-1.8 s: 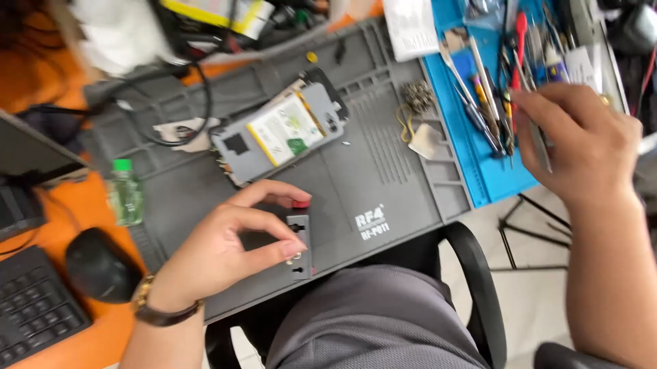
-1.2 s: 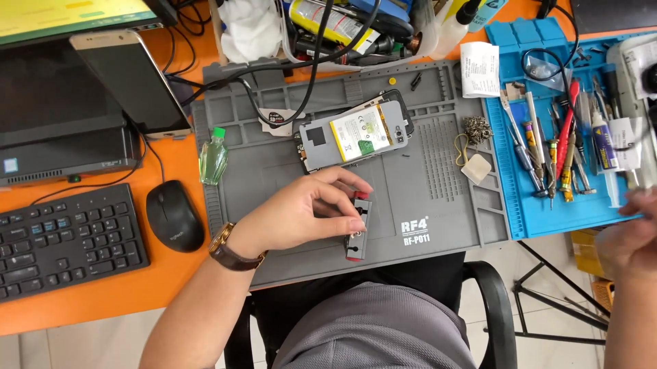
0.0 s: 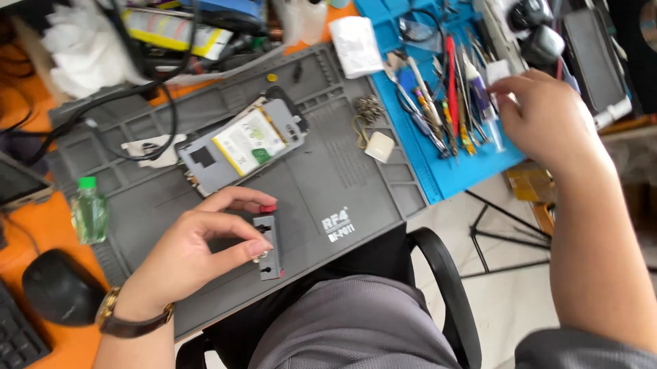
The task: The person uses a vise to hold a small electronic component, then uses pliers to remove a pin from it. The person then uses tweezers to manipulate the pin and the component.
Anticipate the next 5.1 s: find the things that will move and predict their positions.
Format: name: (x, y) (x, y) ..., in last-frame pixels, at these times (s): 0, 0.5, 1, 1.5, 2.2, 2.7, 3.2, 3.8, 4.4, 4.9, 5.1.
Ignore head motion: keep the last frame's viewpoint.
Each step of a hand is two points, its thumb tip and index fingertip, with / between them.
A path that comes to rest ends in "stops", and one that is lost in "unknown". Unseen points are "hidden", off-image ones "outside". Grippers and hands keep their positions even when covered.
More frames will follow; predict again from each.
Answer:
small gray vise with red knobs: (268, 244) (250, 249) (246, 253) (246, 250) (253, 246) (254, 248) (252, 251) (245, 250) (248, 243) stops
black-handled cutting pliers: hidden hidden hidden hidden hidden hidden hidden (377, 208) (353, 233) (331, 278) (307, 286)
yellow glue tube: (177, 33) (177, 33) (138, 3) (144, 38) (144, 38) (144, 38) (144, 38) hidden hidden hidden hidden
left hand: (264, 246)/(265, 253) (255, 249)/(258, 255) (250, 250)/(255, 254) (250, 248)/(255, 253) (258, 246)/(258, 253) (258, 249)/(259, 253) (256, 250)/(262, 252) (251, 248)/(257, 253) (254, 245)/(257, 250) stops
right hand: (506, 98)/(493, 91) (453, 73)/(434, 64) (263, 35)/(193, 23) (247, 52)/(251, 36) (256, 20)/(219, 12) (224, 30)/(260, 37) outside (397, 192)/(404, 201) (352, 252)/(348, 213) (316, 288)/(313, 253) (289, 295)/(293, 258)

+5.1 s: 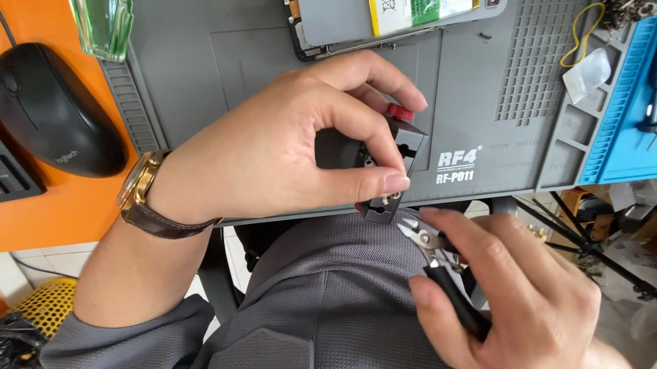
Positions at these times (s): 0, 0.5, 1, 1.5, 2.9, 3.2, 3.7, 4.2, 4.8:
small gray vise with red knobs: (392, 167) (388, 166) (384, 165) (382, 165) (382, 163) (383, 163) (384, 165) (387, 173) (368, 226)
black-handled cutting pliers: (452, 269) (445, 255) (438, 253) (439, 252) (452, 234) (453, 233) (478, 264) (554, 305) (474, 283)
white earbud with dangling metal tip: (390, 196) (388, 195) (384, 196) (382, 196) (383, 196) (385, 190) (380, 184) (386, 182) (384, 260)
left hand: (403, 181)/(393, 188) (398, 178)/(390, 189) (396, 179)/(388, 189) (392, 179)/(388, 187) (396, 180)/(386, 188) (382, 173)/(393, 192) (385, 196)/(392, 193) (387, 255)/(437, 156) (395, 214)/(379, 208)
right hand: (419, 270)/(429, 212) (412, 241)/(435, 197) (410, 238)/(428, 199) (412, 235)/(428, 199) (440, 234)/(431, 207) (442, 231)/(430, 207) (461, 265)/(440, 217) (551, 285)/(534, 284) (425, 304)/(465, 230)

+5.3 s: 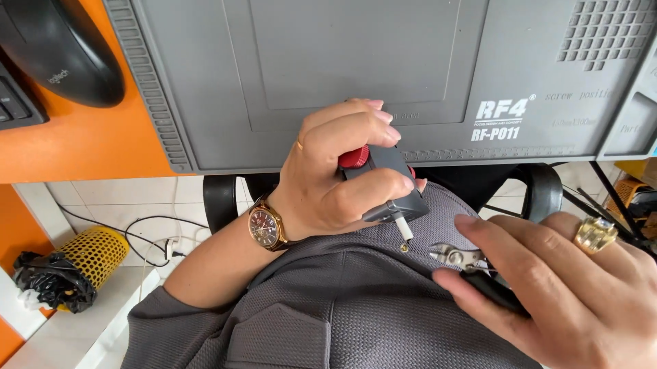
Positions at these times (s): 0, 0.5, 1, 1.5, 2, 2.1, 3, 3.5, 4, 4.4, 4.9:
black-handled cutting pliers: (485, 271) (467, 266) (465, 264) (464, 266) (461, 263) (460, 261) (461, 262) stops
left hand: (423, 171)/(395, 184) (420, 168)/(401, 186) (419, 164)/(405, 182) stops
right hand: (435, 263)/(474, 219) (427, 252)/(458, 220) (426, 248)/(457, 218) (429, 251)/(460, 224) (435, 255)/(458, 228) (438, 252)/(462, 228) stops

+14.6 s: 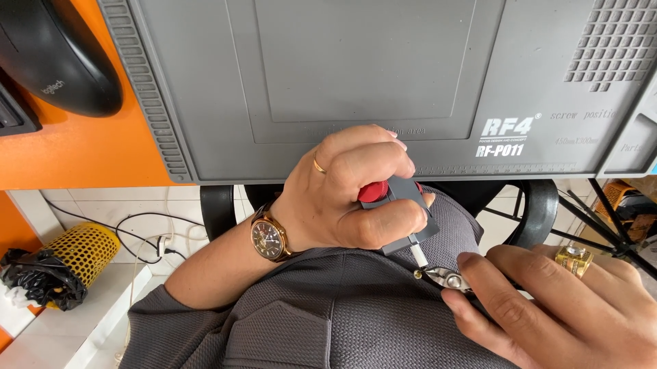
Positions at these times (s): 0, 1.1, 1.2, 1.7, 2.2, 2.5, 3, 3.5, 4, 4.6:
small gray vise with red knobs: (399, 210) (397, 198) (398, 191) (394, 178) (399, 175) (342, 162) (325, 153) (376, 149) (358, 140) (362, 139)
black-handled cutting pliers: (471, 291) (478, 289) (498, 288) (531, 217) (554, 171) (527, 141) (522, 138) (528, 214) (446, 194) (450, 191)
white earbud with dangling metal tip: (418, 255) (415, 244) (416, 236) (414, 206) (417, 204) (328, 178) (309, 165) (377, 168) (356, 159) (347, 171)
left hand: (419, 185)/(412, 211) (426, 171)/(403, 193) (428, 180)/(404, 174) (440, 182)/(403, 134) (450, 192)/(406, 122) (403, 223)/(357, 99) (381, 226)/(338, 94) (441, 201)/(358, 93) (329, 179)/(357, 127) (350, 167)/(353, 162)
right hand: (455, 282)/(472, 258) (446, 283)/(471, 251) (463, 279)/(488, 237) (510, 225)/(511, 170) (526, 168)/(562, 123) (503, 134)/(528, 95) (502, 131)/(527, 86) (457, 177)/(510, 186) (424, 164)/(419, 128) (412, 155)/(425, 144)

